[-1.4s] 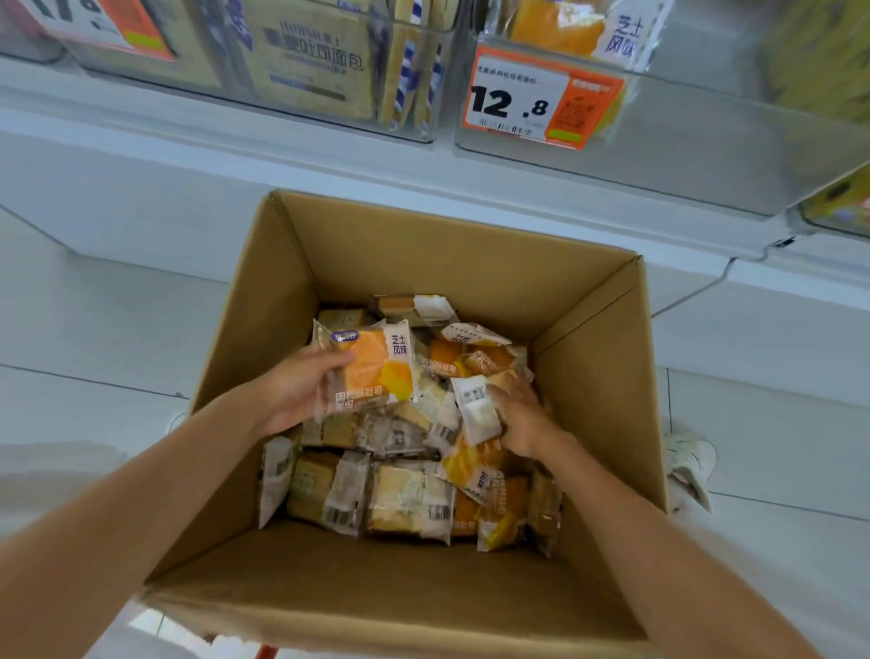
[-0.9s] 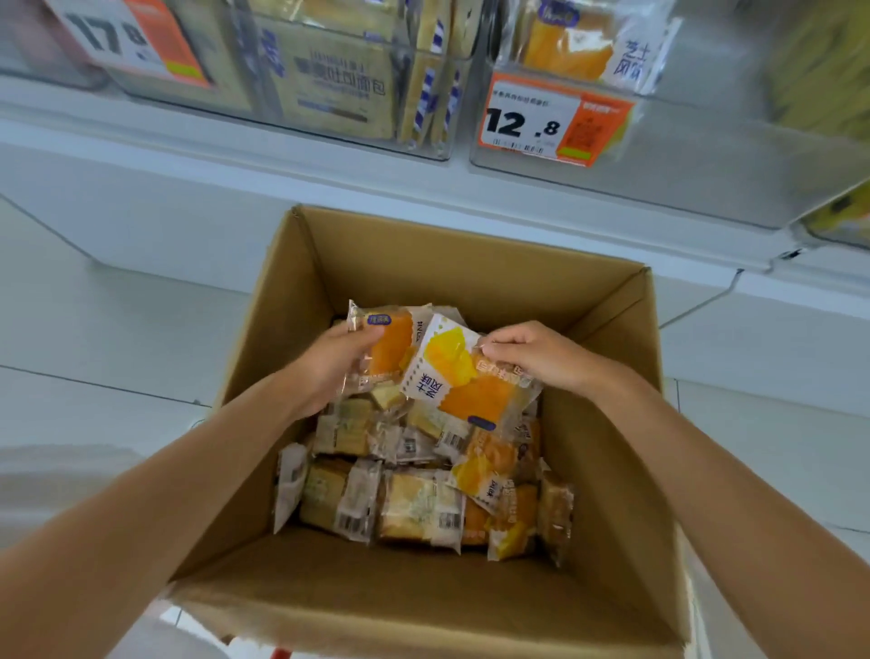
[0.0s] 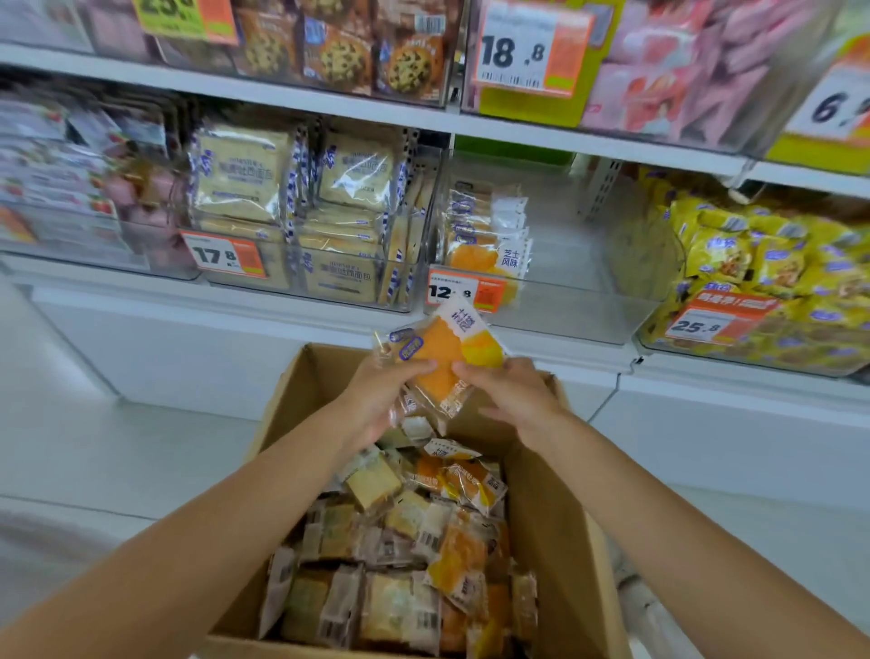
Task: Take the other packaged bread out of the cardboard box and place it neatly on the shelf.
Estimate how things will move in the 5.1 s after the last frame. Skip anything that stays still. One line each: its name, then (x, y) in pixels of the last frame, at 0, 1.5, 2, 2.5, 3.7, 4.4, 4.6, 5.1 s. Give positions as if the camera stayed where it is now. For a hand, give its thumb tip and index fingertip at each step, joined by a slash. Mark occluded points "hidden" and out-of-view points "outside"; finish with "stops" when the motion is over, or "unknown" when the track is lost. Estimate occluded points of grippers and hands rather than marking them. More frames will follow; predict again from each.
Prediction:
orange packaged bread: (404, 353) (480, 249) (480, 249) (480, 249) hidden hidden hidden hidden
orange packaged bread: (447, 352) (477, 267) stops
orange packaged bread: (371, 478) (371, 478) (371, 478) (365, 468) (410, 460) (355, 475) (355, 474) (380, 382)
orange packaged bread: (459, 557) (459, 557) (459, 557) (459, 557) (459, 557) (434, 560) (430, 570) (418, 413)
left hand: (439, 369)/(436, 357) (457, 260)/(456, 241) (444, 293)/(440, 293) (347, 443)/(347, 446) (421, 439)/(412, 412) (351, 476)/(344, 469) (352, 473)/(344, 462) (405, 406)/(400, 395)
right hand: (447, 368)/(479, 357) (497, 260)/(502, 230) (484, 308)/(478, 310) (388, 499)/(394, 484) (429, 449)/(430, 434) (431, 542)/(455, 496) (418, 550)/(438, 521) (401, 403)/(406, 356)

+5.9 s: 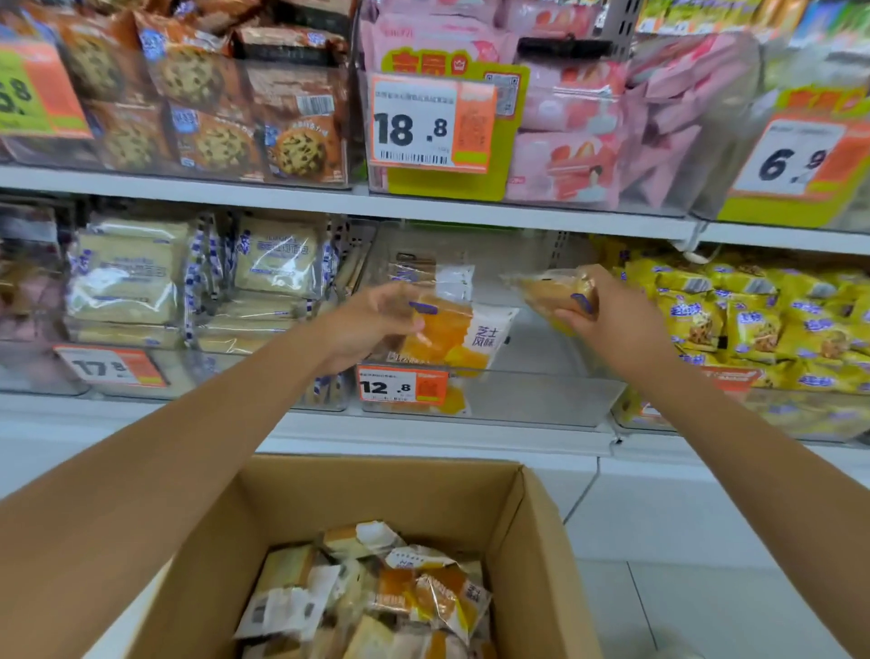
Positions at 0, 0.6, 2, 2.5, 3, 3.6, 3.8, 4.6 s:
orange packaged bread: (455, 333) (447, 349) (424, 366) (424, 366) (438, 355) (452, 356) (444, 364) (431, 356)
orange packaged bread: (553, 296) (543, 319) (502, 298) (499, 293) (510, 295) stops
left hand: (422, 332)/(435, 305) (472, 375)/(465, 309) (465, 306)/(457, 280) (460, 298)/(454, 274) (427, 355)/(450, 330) (436, 334)/(446, 309) (423, 348)/(419, 316) (422, 326)/(415, 299)
right hand: (558, 309)/(578, 284) (541, 329)/(569, 318) (506, 305)/(512, 265) (499, 289)/(497, 270) (471, 363)/(462, 352) (455, 329)/(463, 317) (426, 350)/(454, 310) (454, 317)/(455, 295)

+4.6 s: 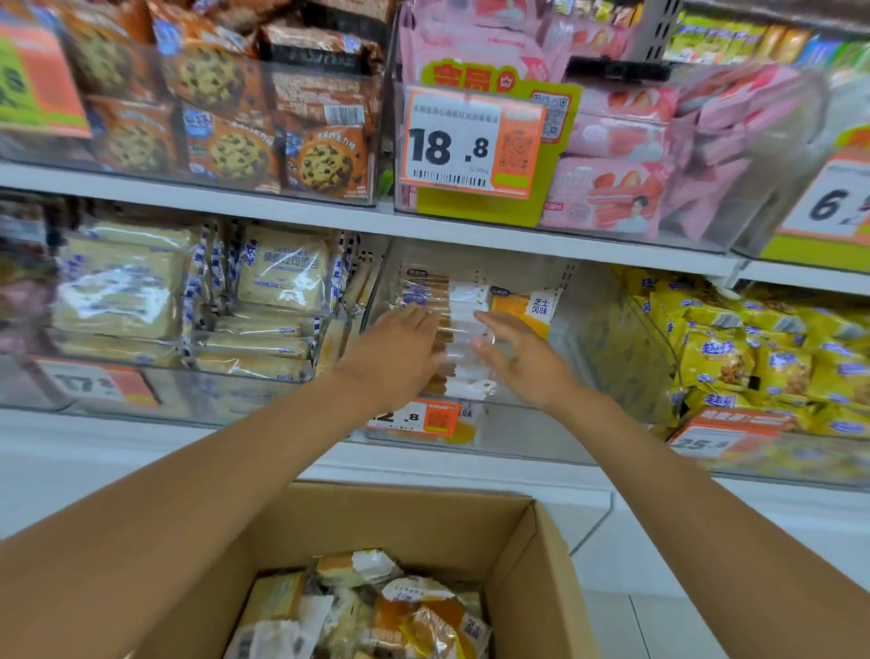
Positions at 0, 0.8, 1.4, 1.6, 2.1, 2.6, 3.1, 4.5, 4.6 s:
orange packaged bread: hidden outside (380, 647) (375, 635) outside (274, 601) (258, 612) (546, 310) (525, 320)
orange packaged bread: hidden outside outside outside outside outside outside (547, 314) (525, 324)
left hand: (442, 349)/(433, 319) (284, 631)/(286, 646) (363, 632)/(357, 629) (358, 617)/(350, 626) (270, 643)/(270, 648) (269, 589)/(272, 586) (256, 597)/(260, 592) (460, 306)/(449, 279) (458, 308)/(446, 283)
right hand: (474, 340)/(473, 316) outside (396, 607)/(384, 623) (398, 613)/(394, 612) outside outside outside/(397, 639) (538, 313)/(557, 301) (520, 333)/(542, 315)

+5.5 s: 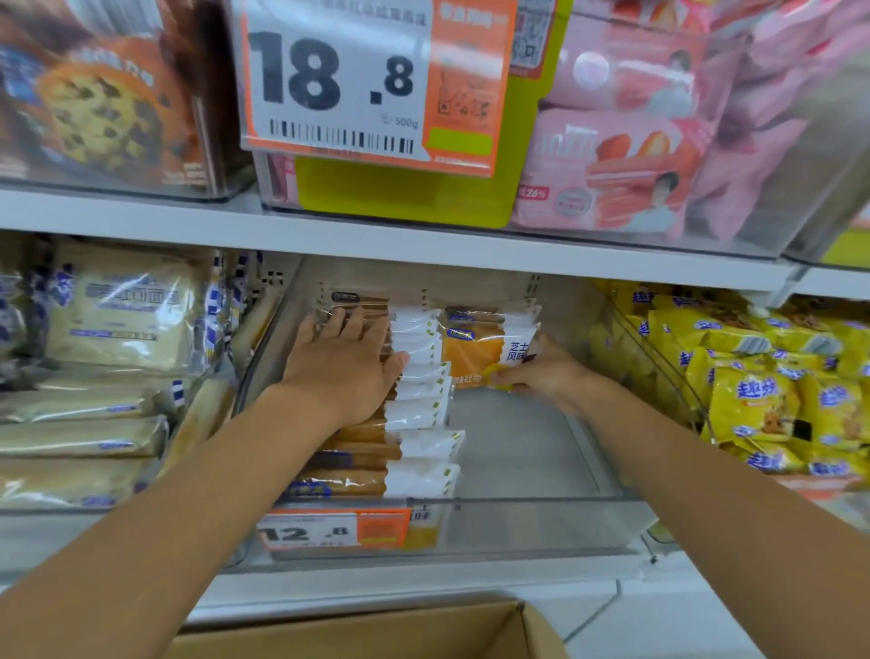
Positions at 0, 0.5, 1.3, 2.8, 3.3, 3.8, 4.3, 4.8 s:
orange packaged bread: (489, 333) (470, 332) hidden hidden hidden hidden hidden hidden
orange packaged bread: hidden hidden hidden outside outside outside (451, 464) (517, 357)
orange packaged bread: hidden hidden outside outside outside outside (563, 516) (525, 380)
left hand: (403, 350)/(386, 311) (403, 350)/(386, 313) outside outside outside outside (563, 486)/(433, 424) (498, 382)/(468, 341)
right hand: (483, 383)/(509, 343) (468, 377)/(471, 299) outside outside outside outside (554, 479)/(536, 437) (535, 387)/(542, 353)

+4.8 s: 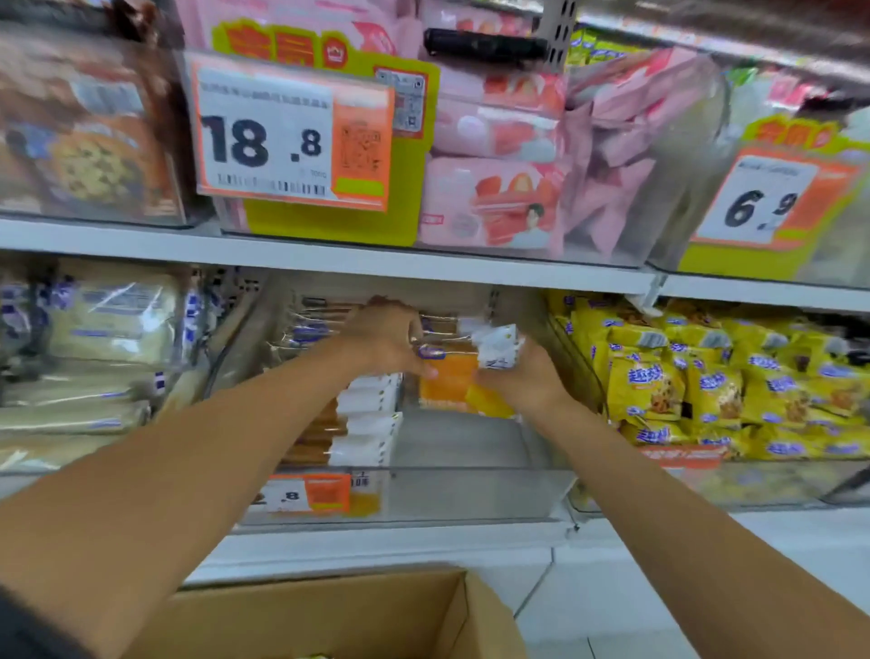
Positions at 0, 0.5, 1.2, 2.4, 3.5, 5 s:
orange packaged bread: (462, 353) (434, 353) (428, 360) hidden hidden hidden
orange packaged bread: (466, 374) (434, 377) (429, 387) (454, 383) stops
left hand: (443, 375)/(421, 340) (412, 379)/(423, 322) (391, 357)/(383, 351) outside outside outside
right hand: (476, 380)/(483, 349) (465, 387)/(452, 323) (428, 374)/(436, 334) outside outside outside/(321, 568)

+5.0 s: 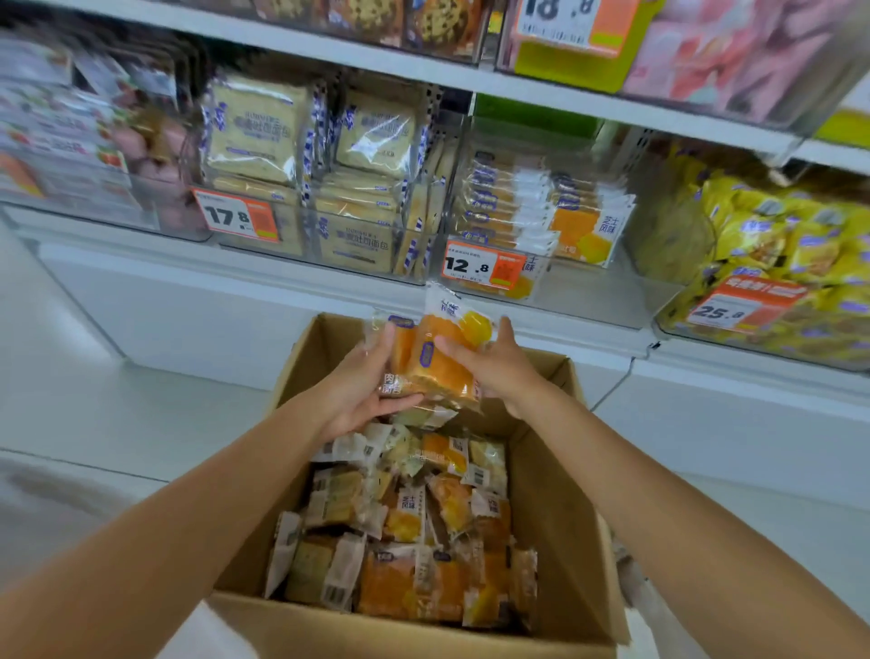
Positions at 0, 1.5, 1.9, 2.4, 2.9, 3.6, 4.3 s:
orange packaged bread: (396, 351) (585, 230) (581, 224) (574, 227) hidden hidden hidden
orange packaged bread: (447, 351) (585, 255) (576, 248) (572, 251) (588, 248) stops
orange packaged bread: (443, 452) (443, 452) (443, 452) (443, 452) (443, 452) (437, 456) (400, 462)
left hand: (400, 322)/(422, 339) (526, 227)/(517, 200) (527, 225)/(518, 199) (527, 225)/(517, 199) (511, 234)/(499, 241) (360, 431)/(359, 436) (397, 447)/(380, 444)
right hand: (424, 339)/(496, 313) (576, 266)/(577, 203) (551, 264)/(570, 202) (565, 272)/(566, 194) (551, 240)/(555, 231) (438, 475)/(448, 442) (427, 444)/(441, 428)

